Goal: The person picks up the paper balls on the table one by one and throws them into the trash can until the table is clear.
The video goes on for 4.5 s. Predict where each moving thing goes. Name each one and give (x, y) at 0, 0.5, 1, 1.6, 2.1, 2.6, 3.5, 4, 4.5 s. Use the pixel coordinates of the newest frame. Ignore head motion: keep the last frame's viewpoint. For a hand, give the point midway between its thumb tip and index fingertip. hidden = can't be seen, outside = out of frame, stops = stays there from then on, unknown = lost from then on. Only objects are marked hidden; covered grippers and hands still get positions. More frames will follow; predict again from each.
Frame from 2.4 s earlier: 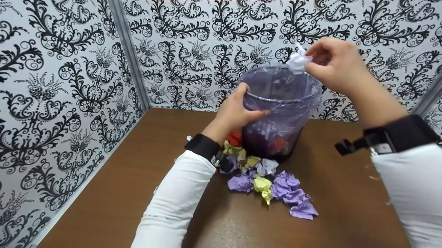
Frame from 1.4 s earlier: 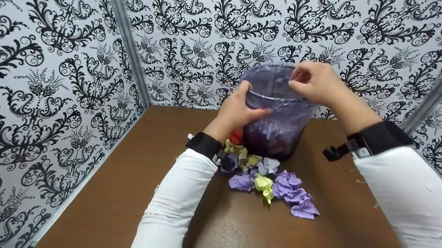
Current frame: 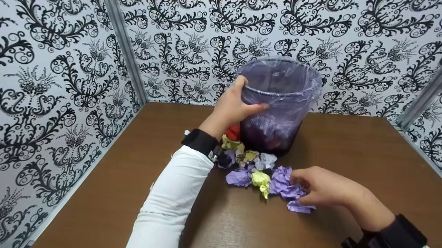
purple crumpled paper ball: (298, 200) (295, 201) (295, 200) (303, 188) (318, 172) (339, 144) (310, 55) (285, 69) (280, 77)
right hand: (299, 197) (298, 201) (298, 198) (301, 188) (317, 172) (340, 145) (313, 56) (290, 71) (283, 78)

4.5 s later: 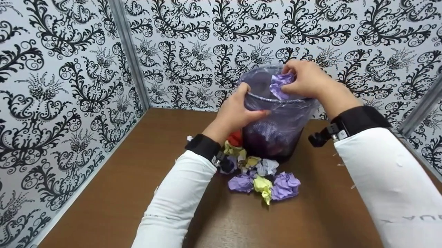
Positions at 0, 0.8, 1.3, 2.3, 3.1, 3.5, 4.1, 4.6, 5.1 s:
purple crumpled paper ball: (285, 186) (285, 186) (285, 186) (285, 192) (288, 193) (290, 195) (289, 195) (288, 196) (290, 193)
right hand: (284, 85) (292, 115) (288, 165) (283, 193) (289, 195) (292, 196) (291, 195) (288, 194) (289, 190)

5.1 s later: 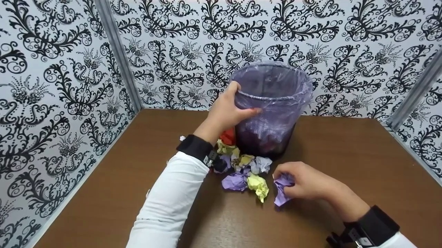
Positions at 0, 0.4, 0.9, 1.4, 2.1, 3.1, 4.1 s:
purple crumpled paper ball: (283, 189) (285, 187) (288, 185) (299, 173) (326, 155) (340, 132) (346, 124)
right hand: (282, 187) (284, 186) (286, 183) (297, 172) (324, 152) (347, 133) (355, 125)

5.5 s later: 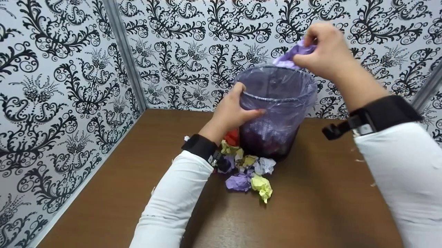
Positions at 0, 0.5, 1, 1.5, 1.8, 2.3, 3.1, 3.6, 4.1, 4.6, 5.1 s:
purple crumpled paper ball: (295, 56) (276, 73) hidden hidden hidden hidden hidden hidden hidden hidden hidden
yellow crumpled paper ball: (262, 187) (262, 187) (262, 187) (262, 187) (262, 187) (262, 187) (261, 189) (264, 193) (266, 192) (273, 183) (281, 174)
right hand: (302, 56) (283, 76) (281, 78) (273, 102) (268, 142) (260, 176) (262, 190) (268, 194) (270, 192) (278, 184) (284, 176)

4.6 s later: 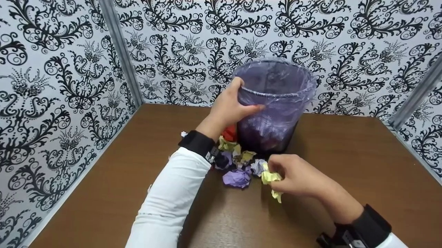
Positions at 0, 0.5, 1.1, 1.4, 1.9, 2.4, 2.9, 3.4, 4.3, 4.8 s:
yellow crumpled paper ball: (271, 180) (279, 170) (294, 134) (305, 97) (305, 56) (287, 55) (278, 78) (278, 115) stops
white crumpled paper ball: (259, 167) (259, 167) (259, 167) (259, 167) (259, 167) (259, 167) (259, 167) (259, 167) (259, 167) (268, 169)
right hand: (276, 181) (282, 172) (297, 138) (308, 103) (305, 57) (288, 56) (278, 75) (271, 75) (264, 152) (263, 170)

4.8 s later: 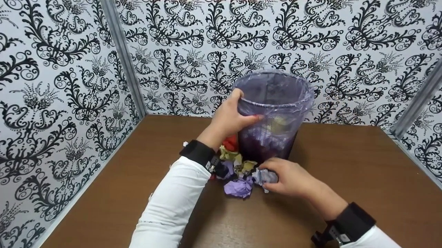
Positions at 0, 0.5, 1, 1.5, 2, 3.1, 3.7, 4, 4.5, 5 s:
white crumpled paper ball: (264, 178) (264, 180) (266, 183) (265, 185) (267, 184) (280, 168) (301, 144) (309, 116) (302, 85) (284, 88)
right hand: (264, 179) (262, 183) (265, 187) (266, 189) (267, 188) (278, 173) (297, 149) (307, 122) (299, 91) (283, 93)

